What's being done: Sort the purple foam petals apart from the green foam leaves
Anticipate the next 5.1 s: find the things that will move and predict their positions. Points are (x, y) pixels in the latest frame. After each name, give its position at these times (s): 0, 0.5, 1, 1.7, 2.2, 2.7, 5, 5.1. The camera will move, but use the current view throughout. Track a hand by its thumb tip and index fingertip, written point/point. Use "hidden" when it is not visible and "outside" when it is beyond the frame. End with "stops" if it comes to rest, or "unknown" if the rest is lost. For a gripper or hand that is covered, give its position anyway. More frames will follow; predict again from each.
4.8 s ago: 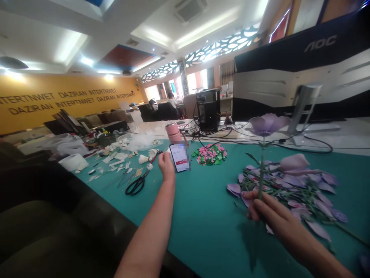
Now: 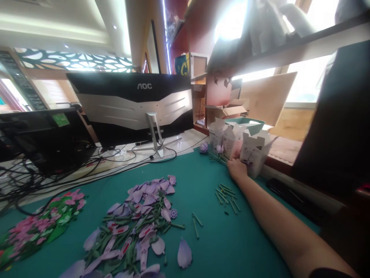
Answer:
right hand: (230, 165)/(229, 167) (231, 164)/(229, 166) (219, 163)/(220, 162) (196, 265)/(189, 213) (194, 228)/(191, 219) (181, 229)/(183, 228) unknown

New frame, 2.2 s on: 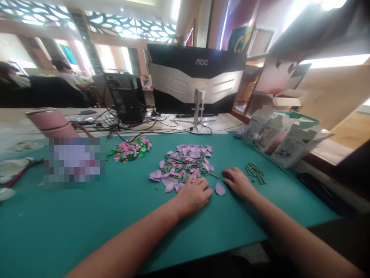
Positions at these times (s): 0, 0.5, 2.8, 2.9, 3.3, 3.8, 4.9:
pair of short green stems: (226, 179) (226, 179) (226, 179) (226, 179) (227, 175) (222, 172) (252, 165)
left hand: (207, 199)/(210, 194) (204, 193)/(204, 188) (149, 168)/(150, 162) stops
right hand: (224, 178)/(222, 173) (214, 176)/(215, 176) unknown

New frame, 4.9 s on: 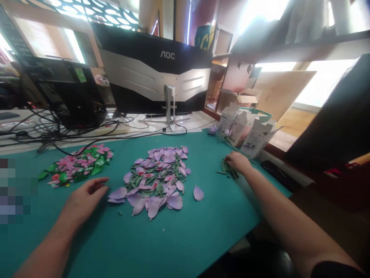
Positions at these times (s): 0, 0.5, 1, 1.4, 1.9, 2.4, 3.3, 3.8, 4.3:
short green stem: hidden hidden hidden hidden (137, 171) (133, 170) (226, 157) hidden hidden
left hand: (108, 186)/(108, 180) (110, 187)/(110, 180) (109, 191)/(112, 183) (109, 193)/(113, 183) (109, 189)/(112, 182) (109, 189)/(113, 182) (105, 185)/(107, 176) (102, 192)/(106, 182) (103, 193)/(109, 181)
right hand: (228, 161)/(226, 162) (226, 161)/(224, 162) (214, 168)/(213, 167) (153, 163)/(153, 165) (137, 169)/(138, 165) (134, 170)/(134, 167) (226, 157)/(225, 155) (199, 162)/(198, 161) (135, 176)/(139, 178)

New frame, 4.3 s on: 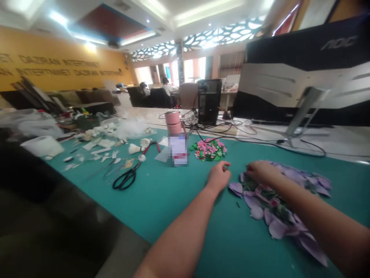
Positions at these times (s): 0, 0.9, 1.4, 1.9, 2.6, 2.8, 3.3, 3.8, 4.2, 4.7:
short green stem: (247, 170) (369, 211) outside outside hidden hidden hidden hidden hidden hidden
short green stem: hidden (223, 179) (223, 179) (223, 179) (222, 179) (214, 168) outside hidden hidden hidden
left hand: (226, 172)/(230, 165) (172, 145)/(169, 140) unknown

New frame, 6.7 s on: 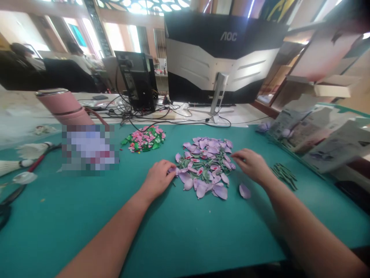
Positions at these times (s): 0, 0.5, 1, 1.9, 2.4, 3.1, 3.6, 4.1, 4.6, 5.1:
short green stem: hidden hidden hidden hidden (195, 162) (249, 155) (290, 171) hidden hidden hidden
left hand: (175, 171)/(176, 170) (177, 173)/(178, 172) (180, 178)/(187, 171) (182, 181)/(187, 176) (182, 180)/(186, 176) (181, 173)/(181, 171) (178, 170)/(178, 168) (173, 171)/(177, 170) (171, 169)/(174, 168) (170, 168)/(173, 166)
right hand: (235, 159)/(231, 159) (214, 160)/(210, 164) (245, 155)/(243, 154) (222, 159)/(220, 160) (199, 163)/(199, 167) (251, 157)/(249, 155) (294, 170)/(290, 169) (211, 158)/(209, 159) (183, 161)/(183, 165) (192, 159)/(187, 158)

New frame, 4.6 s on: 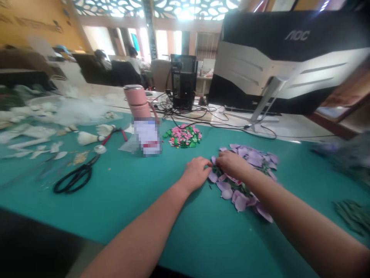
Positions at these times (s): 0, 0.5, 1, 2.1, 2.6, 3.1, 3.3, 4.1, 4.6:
short green stem: hidden (223, 161) (342, 185) hidden hidden hidden hidden hidden hidden
short green stem: hidden hidden hidden (239, 170) (260, 160) outside (357, 208) hidden hidden
left hand: (211, 169)/(213, 168) (210, 167)/(212, 166) (212, 164)/(211, 164) (210, 165)/(211, 165) (211, 166)/(212, 166) (211, 173)/(204, 175) (209, 182)/(203, 183) (214, 179)/(211, 182) (214, 179)/(214, 183)
right hand: (221, 164)/(220, 167) (233, 164)/(225, 162) (345, 189)/(335, 183) (243, 170)/(240, 173) (261, 163)/(262, 164) outside/(369, 205) (365, 210)/(359, 208) (272, 168)/(269, 169) (265, 171)/(260, 170)

